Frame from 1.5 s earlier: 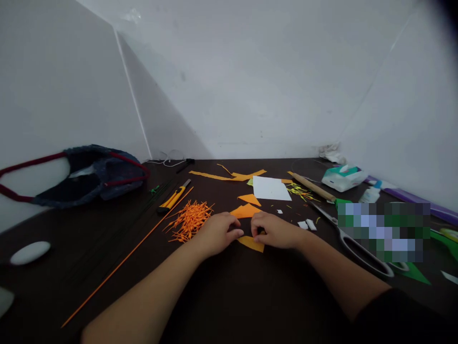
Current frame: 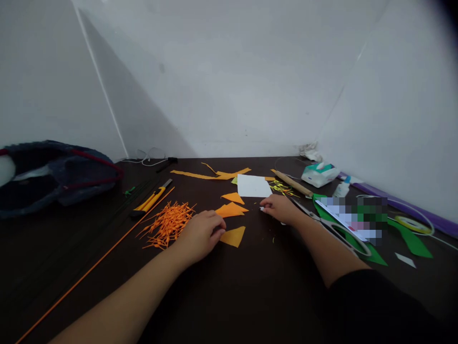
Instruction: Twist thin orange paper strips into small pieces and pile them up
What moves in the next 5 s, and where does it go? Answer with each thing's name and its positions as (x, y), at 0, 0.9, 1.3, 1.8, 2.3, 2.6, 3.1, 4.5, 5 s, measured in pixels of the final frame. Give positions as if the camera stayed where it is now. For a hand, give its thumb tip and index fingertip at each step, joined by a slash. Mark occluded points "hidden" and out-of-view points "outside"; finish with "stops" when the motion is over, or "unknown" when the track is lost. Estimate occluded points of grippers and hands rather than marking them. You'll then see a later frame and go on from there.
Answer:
right hand: (266, 210)/(262, 207) (258, 198)/(256, 199) (255, 201)/(254, 202) (256, 203)/(254, 205) (276, 216)/(273, 217) (274, 215)/(272, 218) (257, 205)/(255, 208) (256, 207)/(257, 208) (260, 206)/(258, 208)

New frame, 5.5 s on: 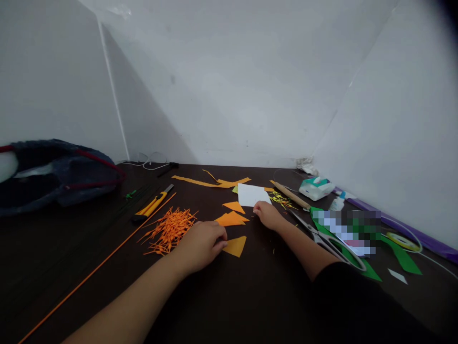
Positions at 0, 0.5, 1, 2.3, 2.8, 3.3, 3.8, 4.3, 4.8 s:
tiny yellow paper strip: (273, 251) (273, 251) (273, 251) hidden hidden (268, 251) (267, 242) hidden hidden
right hand: (255, 211)/(254, 213) (257, 220)/(256, 221) (279, 241)/(277, 243) (275, 240)/(275, 243) (272, 246)/(272, 248) (272, 249)/(273, 252) (273, 238)/(271, 238) (282, 217)/(281, 218) (278, 219)/(278, 219)

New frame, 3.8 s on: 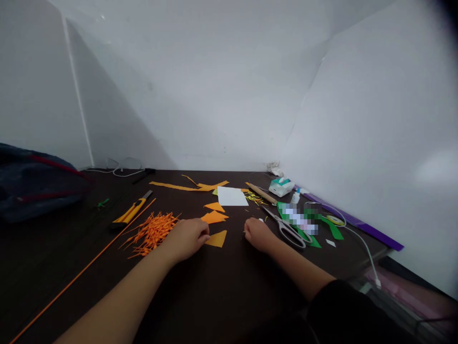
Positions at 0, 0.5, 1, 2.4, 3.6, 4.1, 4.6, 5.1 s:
left hand: (208, 236)/(207, 238) (209, 235)/(207, 239) (210, 236)/(208, 240) (213, 213)/(209, 221) (210, 214)/(206, 216) (203, 211)/(202, 215) (201, 213)/(201, 217) (204, 210)/(200, 220)
right hand: (249, 229)/(248, 229) (256, 212)/(256, 213) (253, 214)/(254, 215) (212, 216)/(208, 218) unknown

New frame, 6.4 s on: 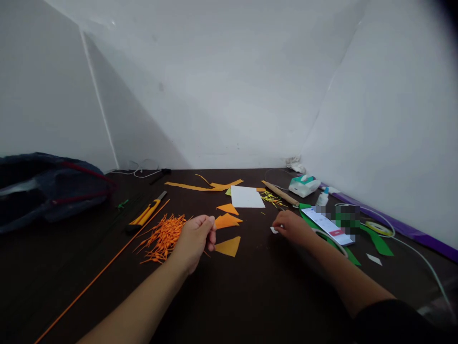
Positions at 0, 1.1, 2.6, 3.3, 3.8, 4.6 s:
small white square piece: (274, 229) (226, 222) (230, 227) (245, 207) (256, 216) (253, 215)
left hand: (214, 218)/(215, 231) (227, 229)/(231, 234) (228, 235)/(234, 239) (222, 226)/(227, 233) (218, 225)/(222, 232) (218, 224)/(222, 232)
right hand: (276, 227)/(274, 230) (231, 225)/(228, 230) (239, 221)/(239, 221) (250, 211)/(249, 213) (259, 210)/(257, 212) (255, 207)/(255, 211)

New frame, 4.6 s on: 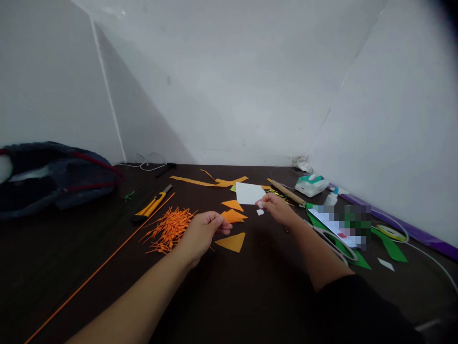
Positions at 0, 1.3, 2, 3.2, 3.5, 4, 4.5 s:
orange paper triangle: (233, 243) (233, 243) (233, 243) (233, 243) (238, 242) (220, 214) (214, 211)
left hand: (225, 218)/(229, 226) (223, 212)/(229, 221) (223, 217)/(226, 225) (228, 233)/(229, 231) (235, 239)/(233, 240) (223, 216)/(217, 204) (219, 215)/(213, 202)
right hand: (262, 203)/(262, 207) (226, 218)/(217, 215) (224, 220)/(227, 223) (245, 201)/(249, 206) (247, 199)/(249, 208) (241, 202)/(241, 211) (226, 219)/(225, 215)

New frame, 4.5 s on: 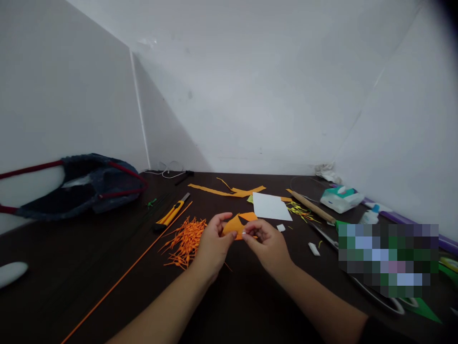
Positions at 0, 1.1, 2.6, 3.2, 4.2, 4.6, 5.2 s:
orange paper triangle: (233, 226) (232, 228) (228, 229) (228, 230) (235, 227) (236, 229) (240, 236)
left hand: (238, 231)/(232, 215) (242, 231)/(234, 219) (234, 227)/(229, 215) (236, 230)/(231, 220) (243, 230)/(238, 221) (244, 231)/(237, 219) (247, 241)/(242, 231)
right hand: (245, 235)/(245, 230) (250, 229)/(244, 227) (243, 285)/(236, 286) (246, 249)/(241, 252) (247, 231)/(246, 225) (247, 232)/(248, 230) (246, 246)/(247, 240)

